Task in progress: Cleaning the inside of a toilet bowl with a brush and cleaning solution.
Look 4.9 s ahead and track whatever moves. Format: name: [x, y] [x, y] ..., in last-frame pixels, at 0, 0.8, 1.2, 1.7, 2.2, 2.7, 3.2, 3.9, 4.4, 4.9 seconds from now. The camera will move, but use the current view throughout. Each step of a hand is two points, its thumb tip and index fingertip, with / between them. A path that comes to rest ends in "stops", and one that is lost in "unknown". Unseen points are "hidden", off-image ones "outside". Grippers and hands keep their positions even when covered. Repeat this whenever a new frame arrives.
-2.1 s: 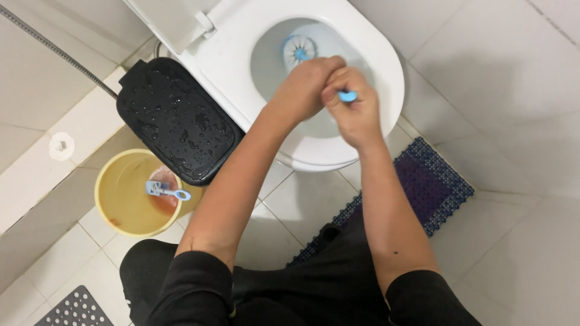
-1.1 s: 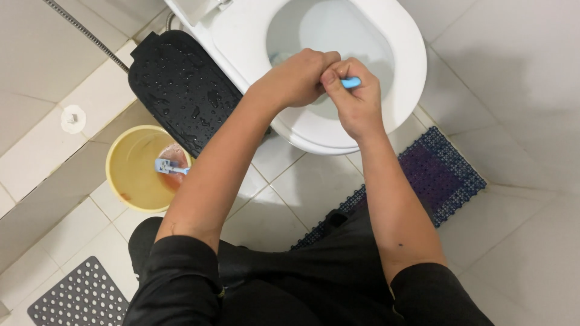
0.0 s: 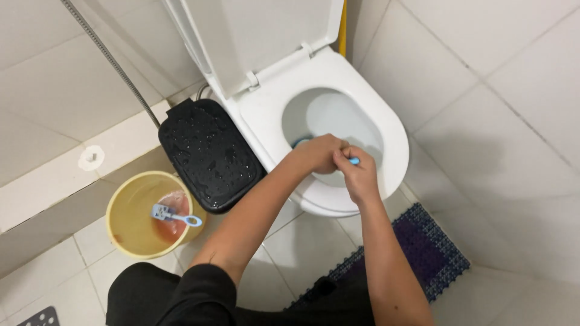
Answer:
left hand: [340, 163]/[343, 158] [333, 162]/[347, 148] [353, 160]/[355, 155] [340, 170]/[341, 160] [347, 163]/[344, 153] [345, 164]/[343, 153] [347, 161]/[347, 151] [348, 155]/[355, 149] [352, 161]/[358, 154] [360, 166]/[365, 157]
right hand: [337, 152]/[338, 163] [334, 151]/[336, 158] [367, 146]/[362, 155] [331, 162]/[334, 172] [335, 153]/[341, 167] [331, 153]/[337, 165] [337, 151]/[343, 166] [341, 140]/[344, 153] [340, 147]/[345, 160] [350, 149]/[353, 162]

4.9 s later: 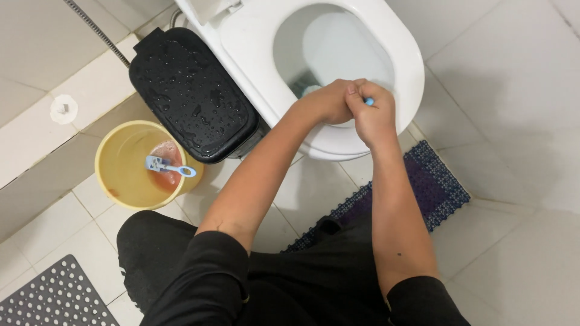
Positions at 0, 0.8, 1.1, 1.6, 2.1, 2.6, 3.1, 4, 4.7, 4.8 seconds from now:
blue toilet brush with round white head: [335, 97] [396, 106] [373, 103] [367, 103] [332, 101] [332, 92] [327, 96] [346, 100] [331, 94] [340, 101]
left hand: [363, 108]/[369, 97] [416, 121]/[439, 97] [398, 116]/[417, 109] [389, 116]/[403, 108] [351, 110]/[354, 106] [351, 104]/[355, 91] [343, 109]/[349, 94] [371, 114]/[371, 111] [359, 112]/[361, 95] [370, 115]/[374, 100]
right hand: [353, 89]/[356, 104] [439, 85]/[433, 114] [411, 78]/[409, 106] [395, 79]/[400, 108] [345, 80]/[348, 101] [338, 71]/[343, 91] [330, 80]/[337, 98] [375, 73]/[377, 106] [345, 82]/[352, 101] [355, 85]/[360, 105]

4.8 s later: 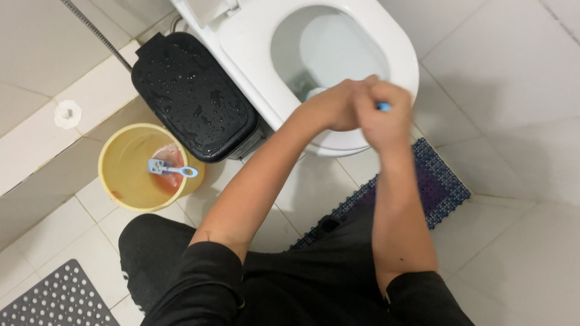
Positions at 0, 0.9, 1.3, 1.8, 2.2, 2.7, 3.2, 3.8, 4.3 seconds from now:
blue toilet brush with round white head: [344, 101] [350, 91] [376, 78] [364, 57] [345, 79] [326, 85] [321, 86] [319, 76] [325, 95]
left hand: [375, 116]/[378, 100] [389, 94]/[390, 59] [416, 89]/[422, 57] [402, 73]/[403, 65] [376, 84]/[380, 76] [352, 87]/[353, 79] [346, 87]/[347, 80] [350, 89]/[344, 81] [347, 99]/[343, 91]
right hand: [360, 86]/[365, 106] [382, 70]/[386, 94] [401, 74]/[408, 98] [386, 61]/[398, 88] [362, 73]/[374, 93] [337, 76]/[353, 97] [327, 76]/[344, 98] [336, 82]/[355, 105] [339, 92]/[358, 113]

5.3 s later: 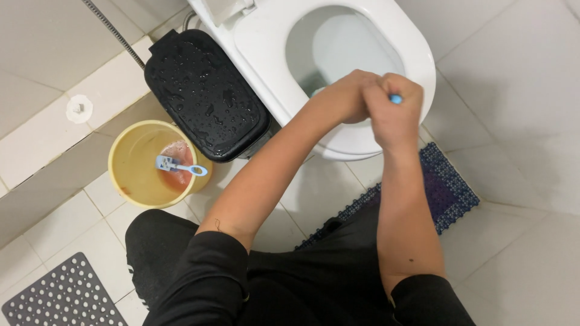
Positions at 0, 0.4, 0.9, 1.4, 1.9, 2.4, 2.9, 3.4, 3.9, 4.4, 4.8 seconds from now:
blue toilet brush with round white head: [352, 98] [343, 90] [341, 90] [353, 92] [361, 95] [388, 78] [370, 65] [342, 83] [342, 78] [337, 85] [337, 81]
left hand: [375, 107]/[377, 102] [342, 98]/[360, 46] [365, 74]/[370, 62] [397, 101]/[372, 44] [379, 80]/[359, 31] [369, 73]/[355, 37] [356, 104]/[373, 65] [361, 84]/[357, 89] [367, 83]/[363, 82] [356, 85]/[353, 87] [354, 79]/[351, 83]
right hand: [367, 86]/[381, 109] [360, 57]/[364, 89] [356, 63]/[356, 90] [375, 74]/[386, 98] [381, 74]/[387, 93] [399, 62]/[408, 95] [380, 59]/[395, 92] [372, 60]/[361, 74] [369, 66]/[370, 55] [356, 74]/[363, 65] [359, 64]/[359, 67]

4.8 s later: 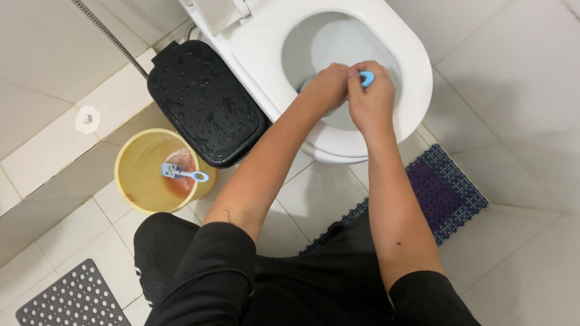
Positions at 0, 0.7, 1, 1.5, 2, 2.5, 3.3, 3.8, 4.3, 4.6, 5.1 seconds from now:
blue toilet brush with round white head: [333, 86] [338, 96] [342, 99] [347, 99] [344, 100] [346, 99] [370, 110] [346, 96] [335, 95] [342, 100] [419, 105]
left hand: [350, 84]/[347, 87] [352, 98]/[350, 99] [358, 100]/[357, 103] [365, 102]/[364, 104] [362, 105]/[362, 106] [365, 104]/[364, 106] [388, 121]/[388, 113] [361, 108]/[361, 105] [352, 103]/[354, 104] [363, 113]/[362, 112] [445, 120]/[444, 110]
right hand: [353, 69]/[354, 71] [347, 76]/[354, 81] [357, 78]/[361, 89] [362, 79]/[370, 90] [358, 84]/[364, 92] [363, 81]/[369, 91] [384, 84]/[388, 95] [369, 73]/[368, 88] [357, 76]/[358, 90] [363, 77]/[366, 93] [456, 80]/[453, 94]

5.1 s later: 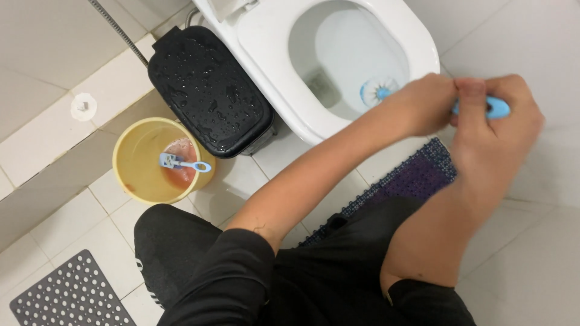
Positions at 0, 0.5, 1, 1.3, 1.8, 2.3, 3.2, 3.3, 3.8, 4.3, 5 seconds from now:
blue toilet brush with round white head: [424, 100] [343, 49] [384, 107] [403, 71] [347, 90] [380, 105] [338, 83] [340, 86] [387, 98] [370, 102] [357, 106]
left hand: [448, 115]/[448, 105] [363, 65]/[359, 61] [404, 112]/[401, 108] [430, 82]/[420, 82] [356, 98]/[349, 96] [399, 114]/[390, 111] [356, 93]/[351, 91] [356, 97]/[349, 95] [410, 105]/[418, 87] [385, 108]/[388, 97] [380, 109]/[379, 104]
right hand: [466, 75]/[461, 90] [370, 57]/[369, 61] [407, 76]/[410, 89] [435, 71]/[431, 81] [386, 74]/[376, 85] [431, 73]/[420, 94] [368, 76]/[363, 84] [369, 79]/[365, 88] [418, 75]/[417, 89] [400, 68]/[397, 84] [367, 94]/[387, 72]

